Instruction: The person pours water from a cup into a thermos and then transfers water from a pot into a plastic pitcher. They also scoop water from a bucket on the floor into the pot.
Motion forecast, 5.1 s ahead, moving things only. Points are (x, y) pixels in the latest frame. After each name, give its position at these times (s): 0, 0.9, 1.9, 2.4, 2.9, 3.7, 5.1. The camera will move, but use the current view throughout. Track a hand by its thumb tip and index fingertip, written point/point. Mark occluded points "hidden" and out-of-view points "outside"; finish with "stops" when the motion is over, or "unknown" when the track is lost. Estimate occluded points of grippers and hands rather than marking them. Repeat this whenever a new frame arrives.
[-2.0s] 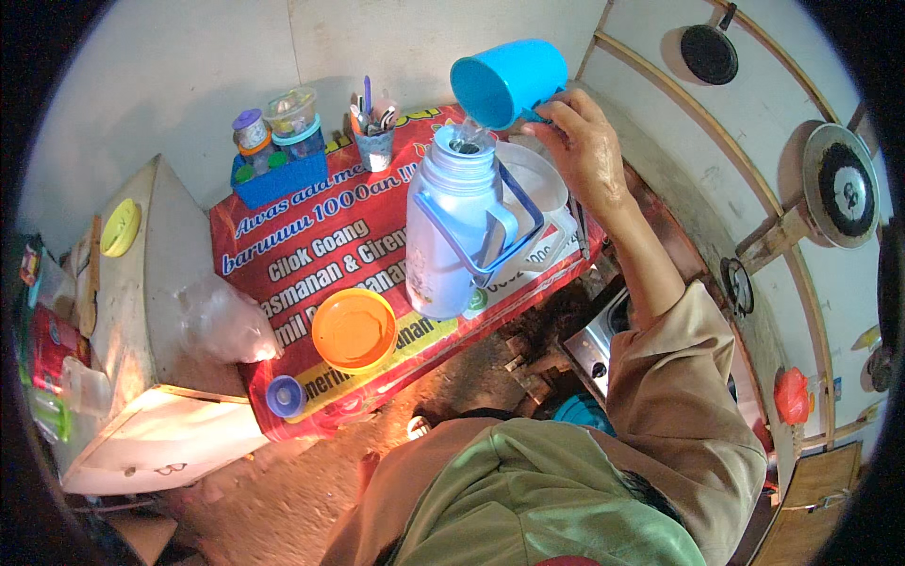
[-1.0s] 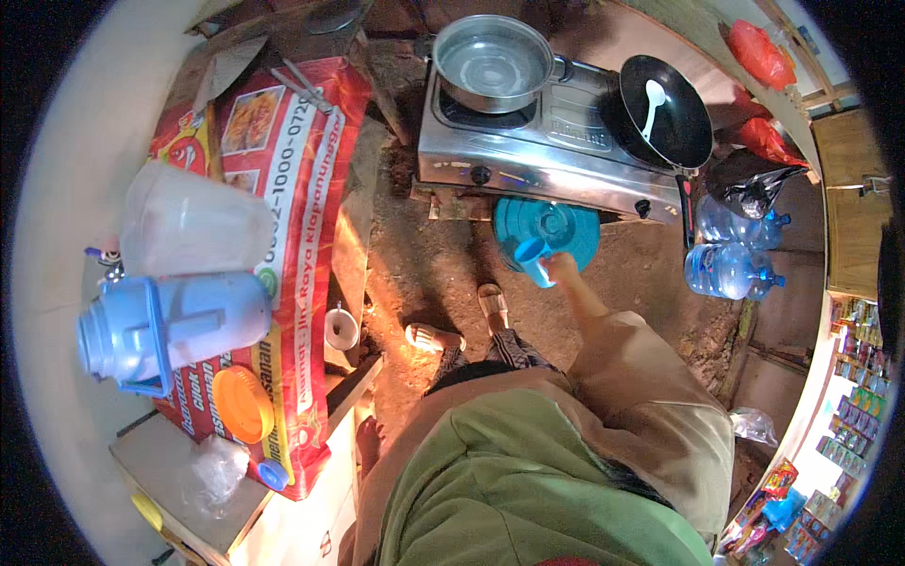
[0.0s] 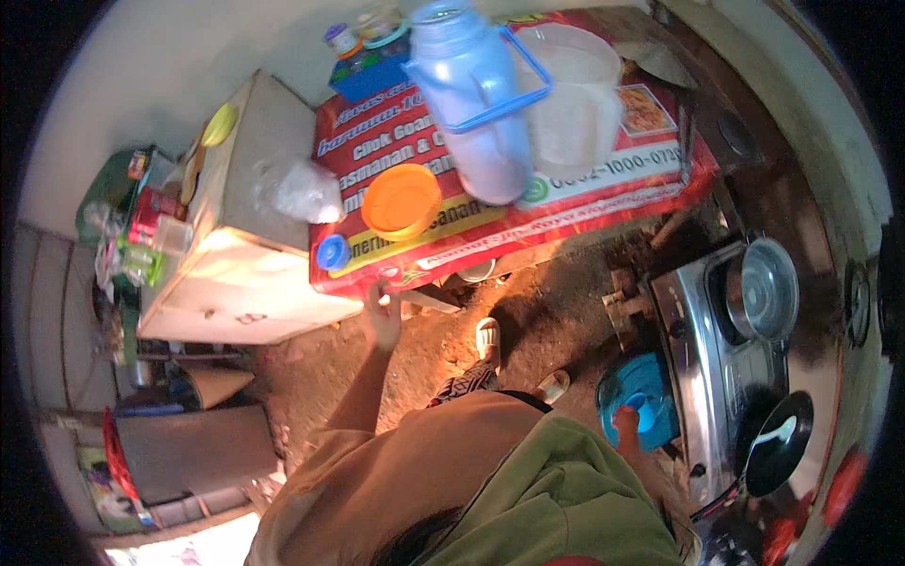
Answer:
light blue thermos: (471, 108) (471, 108) (471, 108) (471, 108) (471, 108) (484, 109) outside
blue thermos stopper cap: (334, 253) (364, 33) (463, 9) (455, 10) (460, 8) (463, 10) outside
left hand: (396, 291)/(387, 285) (380, 66)/outside (467, 31)/outside (464, 30)/outside (469, 31)/outside (493, 25)/(487, 7) (300, 146)/(291, 139)
right hand: (617, 408)/(617, 404) (603, 324)/(603, 320) (618, 321)/(619, 319) (597, 220)/(598, 209) (533, 132)/(529, 130) (552, 94)/(512, 124) outside

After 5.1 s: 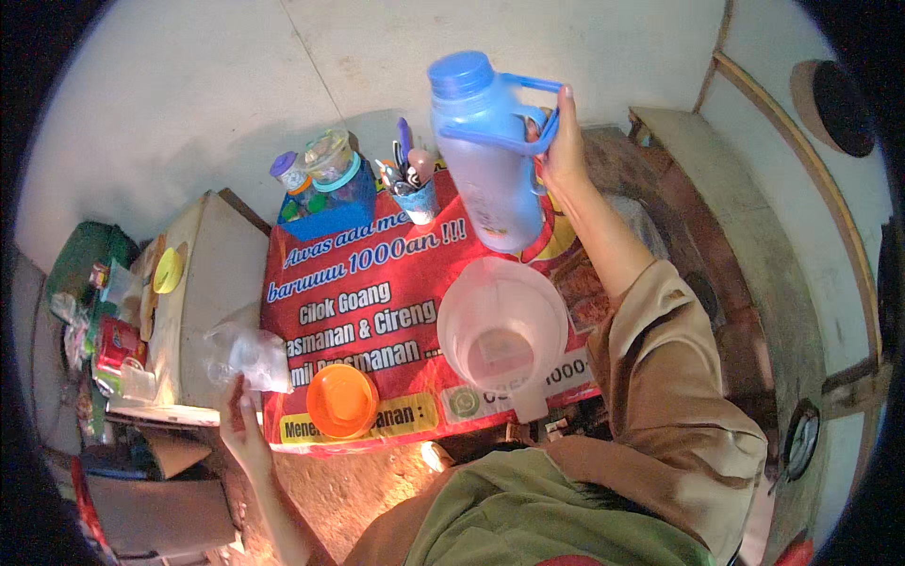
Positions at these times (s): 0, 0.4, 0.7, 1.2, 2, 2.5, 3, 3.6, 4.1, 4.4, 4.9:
light blue thermos: (488, 158) (509, 141) (505, 132) (497, 133) stops
blue thermos stopper cap: (460, 72) (507, 70) (498, 66) (489, 70) stops
steel pot with two black handles: (694, 458) (694, 458) (694, 458) (694, 458) (694, 458) (694, 458) (687, 453) (707, 450) (756, 387) (720, 331) (660, 273)
left hand: (243, 396)/(234, 377) (271, 460)/(270, 451) (281, 468)/(279, 459) (288, 452)/(290, 443) (411, 439)/(424, 426) (619, 443)/(624, 430) (682, 389)/(674, 387) (693, 377)/(687, 375) (726, 275)/(712, 278) (650, 205)/(634, 210) (565, 169)/(553, 177)
right hand: (569, 91)/(544, 122) (574, 104)/(551, 122) (562, 93)/(538, 115) (550, 99)/(522, 119) (637, 405)/(628, 407) (683, 514)/(679, 511) (698, 499)/(690, 502) (726, 500)/(715, 508) (797, 468)/(785, 474) (796, 425)/(782, 431) (768, 368)/(753, 379)

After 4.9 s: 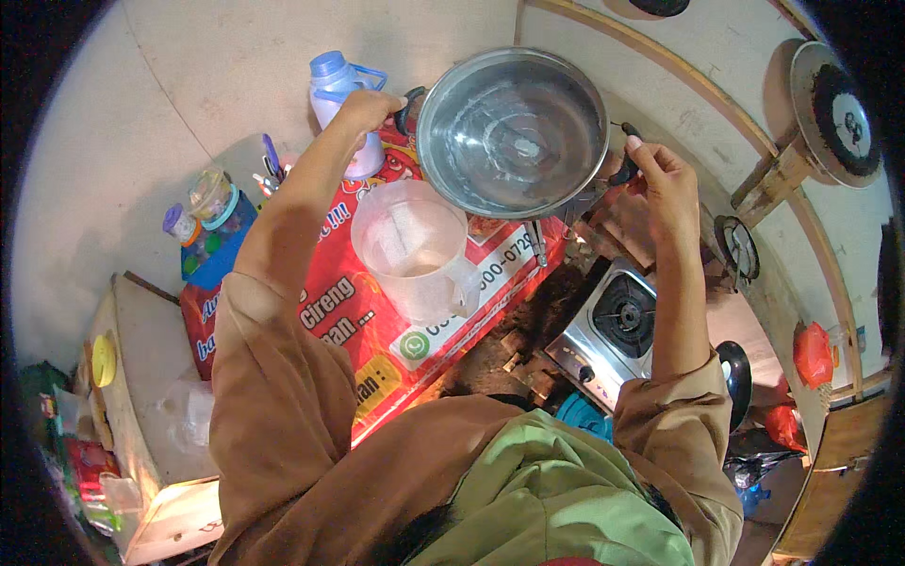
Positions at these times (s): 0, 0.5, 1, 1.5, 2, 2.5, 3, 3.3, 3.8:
steel pot with two black handles: (512, 133) (502, 128) (493, 127) (485, 124) (480, 123) (476, 125) stops
left hand: (408, 102)/(401, 113) (399, 105)/(394, 114) (389, 107)/(389, 115) (381, 111)/(380, 120) (377, 116)/(377, 125) (373, 118)/(373, 128) stops
right hand: (633, 141)/(630, 160) (616, 133)/(614, 150) (604, 129)/(603, 144) (596, 125)/(598, 140) (589, 123)/(592, 137) (587, 126)/(591, 141) (582, 126)/(586, 138) (580, 129)/(585, 141) (578, 134)/(586, 143)

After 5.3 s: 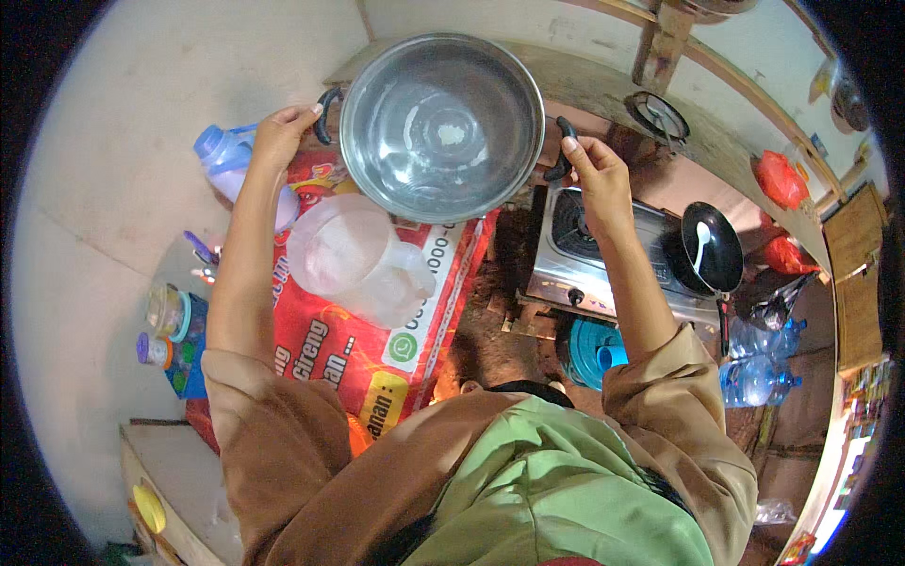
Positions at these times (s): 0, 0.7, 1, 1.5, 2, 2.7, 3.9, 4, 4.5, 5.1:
blue plastic cup: (612, 358) (612, 358) (612, 358) (612, 358) (612, 358) (612, 358) (645, 375) (653, 378) (630, 360) (593, 349)
steel pot with two black handles: (441, 129) (672, 240) (694, 301) (677, 399) (633, 438) (611, 406) stops
teal bucket lid: (600, 354) (600, 354) (600, 354) (600, 354) (600, 354) (600, 354) (603, 347) (603, 347) (605, 316) (589, 312)
left hand: (322, 108)/(322, 113) (583, 179)/(577, 181) (639, 245)/(631, 243) (653, 351)/(646, 348) (607, 408)/(602, 406) (587, 391)/(582, 388) (602, 382)/(608, 390) (603, 382)/(608, 390) (590, 323)/(592, 329) (582, 325)/(587, 327)
right hand: (568, 142)/(561, 149) (726, 276)/(717, 283) (736, 340)/(728, 343) (706, 439)/(700, 438) (663, 461)/(659, 460) (638, 420)/(639, 420) (658, 389)/(655, 386) (664, 394)/(660, 391) (630, 375)/(633, 371) (600, 357)/(600, 358)

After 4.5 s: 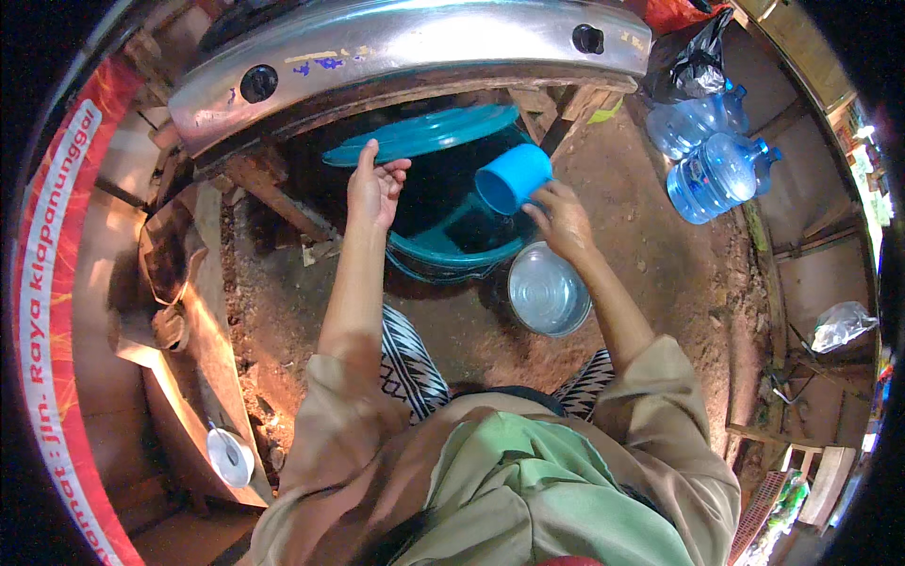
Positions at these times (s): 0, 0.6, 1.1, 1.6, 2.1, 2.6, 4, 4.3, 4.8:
blue plastic cup: (513, 178) (444, 210) (541, 184) (565, 286) (550, 286) (569, 277) (518, 182) (591, 242) (580, 288)
teal bucket lid: (421, 134) (389, 150) (394, 147) (396, 147) (393, 151) (387, 155) (387, 157) (392, 154) (382, 159)
left hand: (372, 142)/(391, 155) (369, 164)/(389, 166) (366, 164)/(387, 165) (364, 162)/(384, 165) (368, 161)/(387, 162) (374, 161)/(387, 163) (377, 161)/(398, 161) (376, 161)/(394, 161) (383, 158)/(402, 159)
right hand: (532, 208)/(534, 200) (466, 217)/(470, 220) (580, 209)/(571, 213) (580, 299)/(576, 305) (554, 293)/(559, 298) (559, 309)/(561, 310) (563, 197)/(556, 202) (627, 259)/(616, 263) (595, 294)/(597, 300)

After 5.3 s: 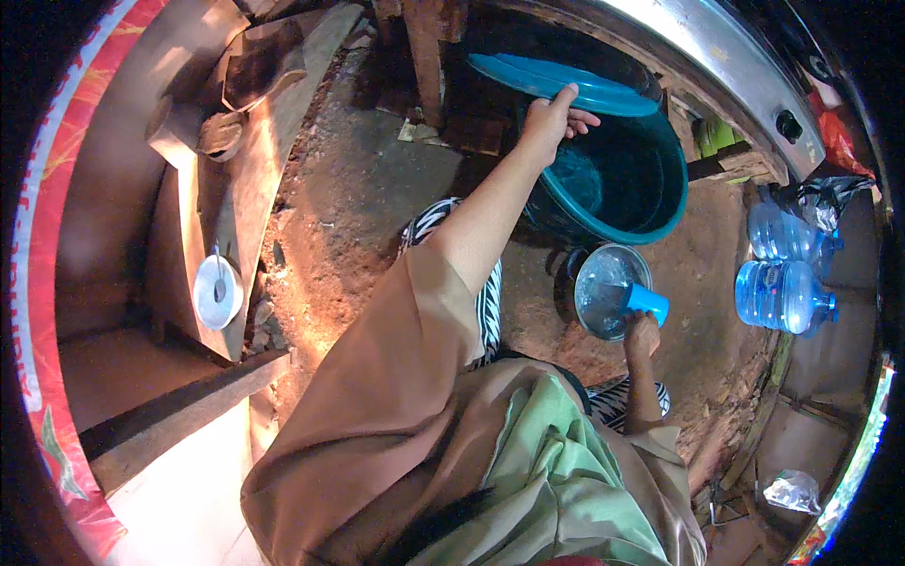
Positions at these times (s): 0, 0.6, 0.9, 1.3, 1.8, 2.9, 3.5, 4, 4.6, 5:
blue plastic cup: (645, 304) (701, 193) (609, 157) (559, 165) (686, 202) (649, 318) (651, 158) (549, 174) (703, 229) (654, 307)
left hand: (573, 87)/(582, 105) (551, 78)/(562, 93) (552, 81)/(567, 94) (547, 80)/(558, 89) (533, 74)/(547, 91) (535, 73)/(548, 88) (544, 78)/(554, 87) (548, 80)/(559, 92) (542, 76)/(554, 87) (539, 75)/(548, 85)
right hand: (630, 318)/(635, 317) (687, 234)/(695, 225) (610, 186)/(612, 184) (585, 183)/(579, 184) (701, 246)/(687, 245) (629, 330)/(632, 329) (649, 198)/(650, 193) (576, 189)/(578, 190) (723, 273)/(709, 269) (664, 327)/(659, 329)

